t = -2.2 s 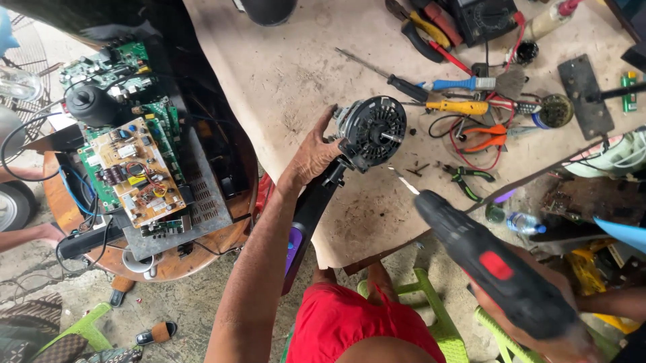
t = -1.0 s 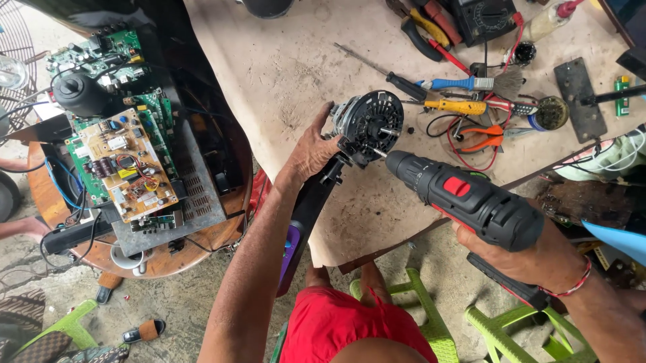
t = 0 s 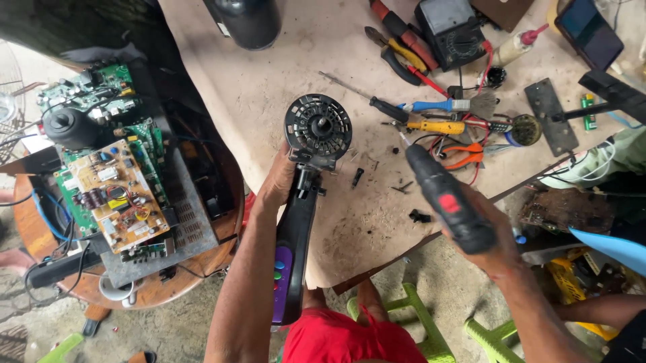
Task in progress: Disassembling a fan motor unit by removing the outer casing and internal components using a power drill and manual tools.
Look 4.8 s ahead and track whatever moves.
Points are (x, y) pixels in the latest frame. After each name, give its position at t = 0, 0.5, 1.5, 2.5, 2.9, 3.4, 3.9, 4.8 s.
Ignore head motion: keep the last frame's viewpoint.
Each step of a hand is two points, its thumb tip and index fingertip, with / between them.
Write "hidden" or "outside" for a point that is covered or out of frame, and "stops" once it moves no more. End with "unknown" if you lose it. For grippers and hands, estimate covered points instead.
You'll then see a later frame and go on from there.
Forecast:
black and red cordless drill: (447, 202) (391, 205) (403, 210) (403, 210) (403, 210) (391, 198) (436, 185) (418, 265)
silver fan motor: hidden hidden (313, 130) (312, 6) outside outside (297, 1) outside
black fan neck with purple button panel: (294, 242) (293, 242) (293, 242) (310, 261) (353, 254) (333, 173) (314, 173) (303, 174)
round black vented motor cover: (318, 127) (315, 129) (372, 90) (381, 103) stops
left hand: (309, 140)/(315, 123) (314, 135)/(308, 117) (277, 139)/(307, 117) (217, 45)/(327, 23) outside/(432, 30) (291, 61)/(268, 13) (281, 84)/(303, 22) (284, 49)/(296, 2)
right hand: (443, 230)/(455, 189) (421, 214)/(398, 185) (373, 90)/(386, 76) (288, 284)/(323, 211) (328, 267)/(363, 191) (420, 214)/(406, 176) (455, 187)/(436, 180) (423, 234)/(408, 260)

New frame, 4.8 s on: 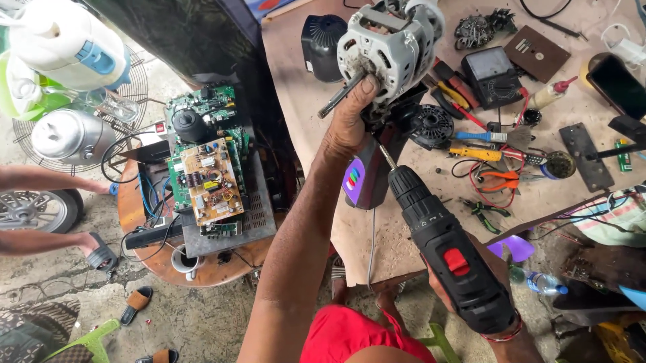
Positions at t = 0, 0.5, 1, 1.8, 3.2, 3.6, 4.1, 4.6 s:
black and red cordless drill: (454, 260) (456, 260) (476, 259) (473, 269) (454, 245) (446, 251) stops
silver fan motor: (389, 48) (389, 49) (386, 54) (392, 56) (357, 92) (366, 128) (365, 134) (365, 135)
black fan neck with purple button panel: (370, 169) (370, 167) (371, 170) (372, 172) (396, 248) (405, 271) stops
left hand: (374, 80)/(384, 53) (374, 80)/(383, 51) (373, 91)/(374, 56) (375, 94)/(381, 59) (325, 96)/(364, 91) (336, 131)/(370, 135) (338, 138)/(367, 140) (337, 139)/(366, 143)
right hand: (460, 233)/(446, 254) (466, 234)/(447, 242) (446, 281)/(443, 267) (497, 259)/(454, 258) (475, 241)/(468, 206) (456, 268)/(465, 218) (453, 279)/(467, 224) (453, 277)/(466, 223)

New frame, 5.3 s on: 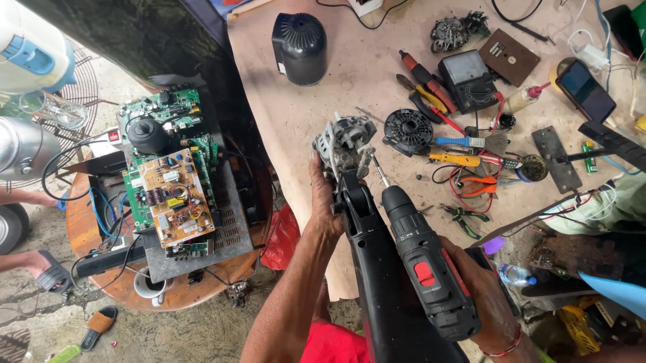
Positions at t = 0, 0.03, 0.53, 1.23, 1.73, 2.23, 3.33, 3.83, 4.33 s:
black and red cordless drill: (429, 267) (429, 268) (428, 263) (419, 225) (403, 214) (408, 216) stops
silver fan motor: (344, 144) (345, 145) (346, 152) (341, 147) (333, 132) (402, 85) (471, 269) (496, 285) (418, 261)
black fan neck with purple button panel: (387, 284) (387, 285) (388, 286) (377, 278) (360, 254) (370, 222) (314, 122) (316, 141) (317, 145)
left hand: (315, 151)/(350, 160) (315, 150)/(348, 158) (319, 154)/(349, 160) (312, 147)/(347, 156) (306, 124)/(342, 136) (366, 111)/(388, 61) (460, 165)/(459, 151) (422, 199)/(429, 186) (370, 235)/(360, 214)
right hand: (434, 283)/(437, 233) (434, 282)/(437, 232) (428, 284)/(436, 232) (434, 249)/(431, 211) (425, 236)/(416, 200) (393, 137)/outside (490, 259)/(481, 247) (512, 278)/(514, 271) (422, 267)/(426, 247)

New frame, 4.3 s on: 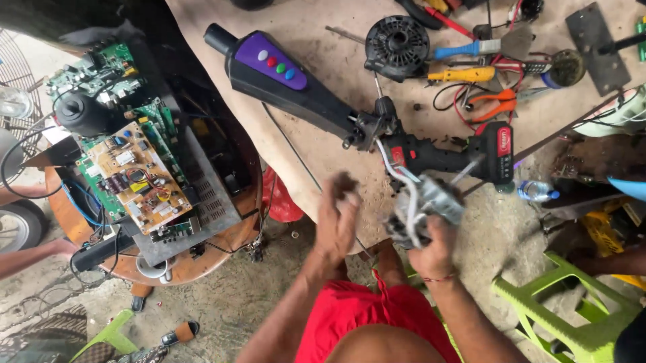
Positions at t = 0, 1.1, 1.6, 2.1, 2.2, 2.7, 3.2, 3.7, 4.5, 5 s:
silver fan motor: (424, 210) (368, 191) (364, 216) (368, 238) (375, 243) (387, 250) (383, 251) (377, 245) (384, 245) (369, 246)
blue-handled paintbrush: (477, 47) (477, 47) (510, 75) (545, 105) (528, 202) (453, 266) (456, 257) (425, 284) (435, 317) (457, 275)
left hand: (361, 195)/(350, 169) (373, 208)/(348, 178) (381, 235)/(338, 199) (377, 262)/(351, 228) (376, 263)/(364, 241) (387, 271)/(377, 252) (382, 272)/(375, 260) (376, 267)/(365, 240) (395, 263)/(368, 240) (391, 272)/(346, 235)
right hand: (429, 217)/(432, 193) (488, 66)/(480, 54) unknown

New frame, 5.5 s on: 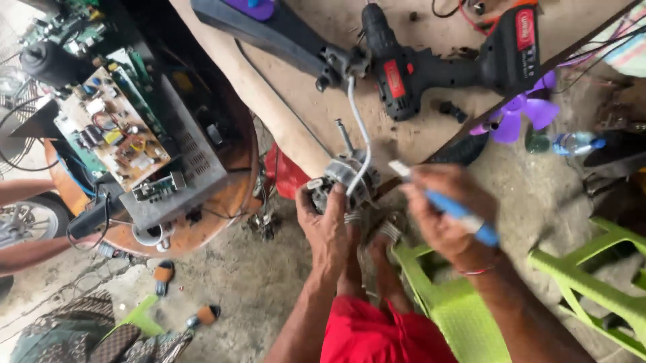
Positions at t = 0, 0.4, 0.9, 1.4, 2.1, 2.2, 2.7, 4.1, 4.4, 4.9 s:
silver fan motor: (344, 182) (345, 174) (357, 185) (366, 175) (382, 177) (374, 172) (372, 174) (386, 169) (391, 172) (415, 162)
blue-handled paintbrush: (424, 190) (418, 200) (386, 173) (409, 159) (389, 125) (376, 133) (385, 184) (438, 203) (453, 186) (535, 185)
left hand: (338, 177)/(320, 179) (348, 182)/(311, 174) (374, 203)/(338, 181) (380, 201)/(350, 170) (385, 206)/(375, 189) (385, 203)/(374, 185) (386, 204)/(364, 185) (369, 218)/(390, 147) (357, 177)/(413, 159) (403, 182)/(408, 137)
right hand: (397, 178)/(399, 164) (420, 202)/(417, 196) (392, 183)/(403, 183) (394, 148)/(395, 149) (376, 129)/(386, 144) (376, 150)/(396, 155) (388, 194)/(393, 189) (432, 192)/(429, 175) (452, 176)/(440, 162) (554, 181)/(530, 155)

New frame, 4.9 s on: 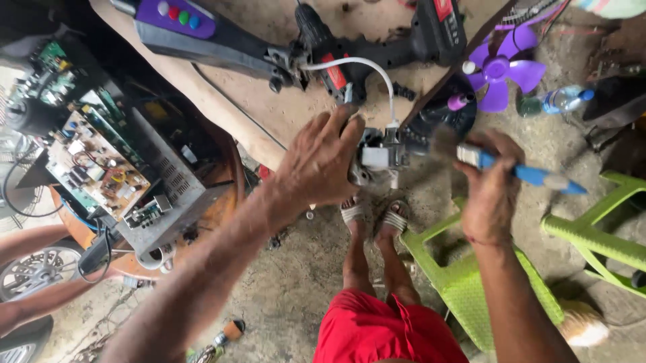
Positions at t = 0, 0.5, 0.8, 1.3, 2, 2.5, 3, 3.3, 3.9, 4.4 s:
silver fan motor: (373, 156) (365, 151) (364, 156) (371, 170) (380, 160) (396, 167) (406, 175) (406, 181) (390, 204) (384, 190)
blue-handled paintbrush: (490, 161) (402, 192) (421, 177) (495, 167) (468, 167) (441, 193) (536, 223) (484, 218) (490, 167) (444, 165)
left hand: (366, 177)/(362, 134) (383, 183)/(343, 144) (378, 185)/(339, 143) (391, 190)/(352, 152) (392, 193)/(359, 147) (400, 196)/(373, 154) (404, 198)/(379, 156) (382, 205)/(387, 157) (380, 213)/(370, 185) (372, 198)/(380, 195)
right hand: (503, 155)/(484, 134) (396, 194)/(398, 184) (407, 172)/(409, 164) (475, 162)/(479, 150) (457, 178)/(460, 164) (435, 198)/(437, 189) (535, 232)/(523, 229) (478, 204)/(473, 198) (478, 162)/(473, 160) (445, 161)/(440, 157)

